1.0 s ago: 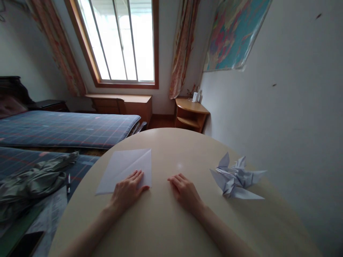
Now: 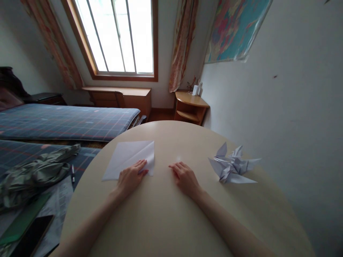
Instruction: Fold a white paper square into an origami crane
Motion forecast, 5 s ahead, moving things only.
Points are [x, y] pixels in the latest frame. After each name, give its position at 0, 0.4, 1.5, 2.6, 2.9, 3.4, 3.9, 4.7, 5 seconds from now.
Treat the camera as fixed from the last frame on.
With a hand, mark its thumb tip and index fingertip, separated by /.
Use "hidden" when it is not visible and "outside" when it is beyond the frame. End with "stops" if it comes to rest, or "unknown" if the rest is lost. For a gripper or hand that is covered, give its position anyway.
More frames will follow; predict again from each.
white paper square: [131, 158] [133, 158] [139, 156] [177, 191] [174, 178] [177, 175] [181, 177] [180, 180] [180, 176]
left hand: [146, 169]/[148, 160] [145, 167]/[145, 158] [141, 165]/[136, 170] [162, 190]/[161, 184] [160, 187]/[157, 173] [167, 184]/[174, 176] [167, 188]/[175, 181] [166, 191]/[173, 189] [158, 183]/[157, 183]
right hand: [174, 170]/[168, 168] [169, 172]/[162, 166] [162, 161]/[157, 160] [201, 209]/[194, 195] [198, 184]/[200, 191] [198, 181]/[195, 176] [189, 195]/[182, 187] [194, 193]/[186, 189] [200, 188]/[192, 186]

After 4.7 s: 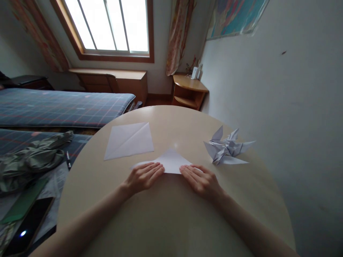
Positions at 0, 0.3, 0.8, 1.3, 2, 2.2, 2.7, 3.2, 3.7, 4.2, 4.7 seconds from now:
white paper square: [172, 163] [172, 159] [171, 154] [171, 151] [167, 153] [167, 154] [168, 160] [171, 163] [174, 169] [172, 170] [178, 177]
left hand: [159, 173]/[166, 172] [151, 167]/[150, 166] [142, 160]/[141, 158] [138, 155]/[142, 151] [139, 153]/[134, 144] [149, 160]/[148, 153] [154, 162]/[150, 146] [165, 179]/[167, 169] [159, 171]/[166, 166] [157, 171]/[165, 162] [165, 181]/[168, 176]
right hand: [187, 174]/[179, 171] [193, 170]/[185, 169] [205, 165]/[197, 164] [211, 161]/[201, 156] [201, 167]/[197, 166] [196, 172]/[193, 170] [194, 171]/[189, 166] [192, 183]/[178, 179] [187, 195]/[175, 167] [183, 186]/[172, 186] [185, 178]/[179, 180]

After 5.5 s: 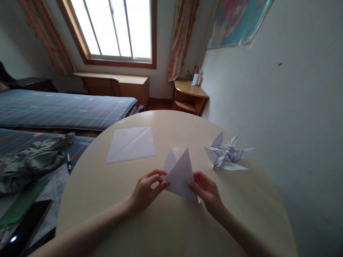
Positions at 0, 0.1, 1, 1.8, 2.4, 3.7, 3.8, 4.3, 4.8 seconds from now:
white paper square: [181, 178] [181, 180] [185, 204] [182, 208] [181, 210] [188, 188] [187, 188] [188, 183] [190, 183]
left hand: [167, 182]/[163, 188] [169, 186]/[164, 191] [174, 191]/[173, 185] [174, 191]/[174, 191] [175, 193]/[174, 191] [169, 190]/[169, 192] [169, 192]/[169, 195] [167, 179]/[167, 180] [166, 177]/[167, 180]
right hand: [190, 186]/[186, 179] [187, 180]/[187, 181] [192, 171]/[192, 179] [188, 174]/[189, 178] [191, 175]/[191, 182] [200, 168]/[187, 178] [204, 173]/[186, 179] [189, 181]/[188, 178] [191, 180]/[190, 177]

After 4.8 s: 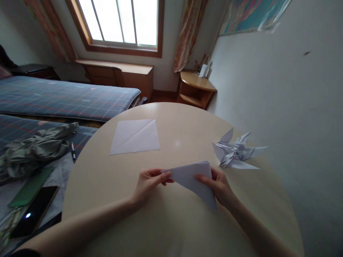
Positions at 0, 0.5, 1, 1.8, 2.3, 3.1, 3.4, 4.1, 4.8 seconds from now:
white paper square: [195, 179] [196, 179] [196, 180] [192, 195] [194, 193] [198, 192] [193, 185] [196, 188] [189, 180]
left hand: [171, 172]/[172, 175] [170, 171]/[172, 175] [170, 171]/[172, 176] [169, 175]/[170, 177] [170, 174]/[170, 179] [168, 177]/[170, 182] [166, 171]/[167, 175] [167, 172]/[169, 176] [163, 164]/[165, 167]
right hand: [197, 177]/[195, 173] [197, 175]/[196, 173] [197, 176]/[195, 174] [200, 178]/[203, 181] [204, 174]/[207, 181] [209, 169]/[208, 165] [201, 170]/[199, 177] [201, 171]/[203, 179] [195, 174]/[195, 182]

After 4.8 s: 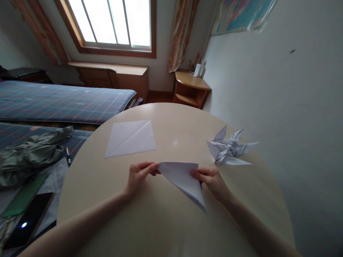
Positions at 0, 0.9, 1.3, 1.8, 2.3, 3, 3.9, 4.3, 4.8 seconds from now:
white paper square: [185, 178] [175, 164] [177, 161] [176, 161] [175, 156] [173, 146] [176, 163] [183, 165] [182, 166]
left hand: [159, 164]/[160, 167] [152, 154]/[152, 155] [153, 155]/[154, 156] [151, 155]/[152, 155] [150, 153]/[151, 154] [149, 142]/[150, 144] [157, 156]/[151, 162] [159, 164]/[164, 158] [172, 187]/[175, 169]
right hand: [190, 172]/[191, 180] [187, 172]/[184, 178] [187, 168]/[187, 176] [186, 170]/[192, 178] [189, 170]/[196, 176] [189, 159]/[188, 158] [183, 163]/[178, 163] [190, 158]/[189, 162] [185, 158]/[184, 162]

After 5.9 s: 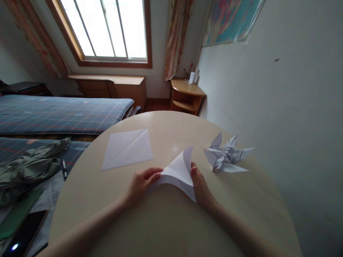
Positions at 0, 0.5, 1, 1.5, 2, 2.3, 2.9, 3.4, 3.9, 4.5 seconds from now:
white paper square: [178, 175] [169, 170] [167, 178] [168, 178] [168, 178] [168, 178] [172, 168] [170, 170] [167, 172] [168, 175]
left hand: [160, 174]/[163, 173] [148, 161]/[143, 150] [152, 176]/[162, 178] [153, 186]/[166, 178] [135, 182]/[144, 169] [136, 180]/[140, 169] [155, 194]/[161, 174] [154, 171]/[152, 163] [152, 169]/[152, 163] [167, 191]/[173, 188]
right hand: [193, 165]/[182, 167] [186, 167]/[182, 166] [189, 174]/[183, 158] [178, 202]/[170, 185] [182, 198]/[171, 184] [184, 219]/[172, 184] [192, 183]/[188, 187] [191, 173]/[188, 164] [184, 184]/[173, 179] [185, 192]/[177, 186]

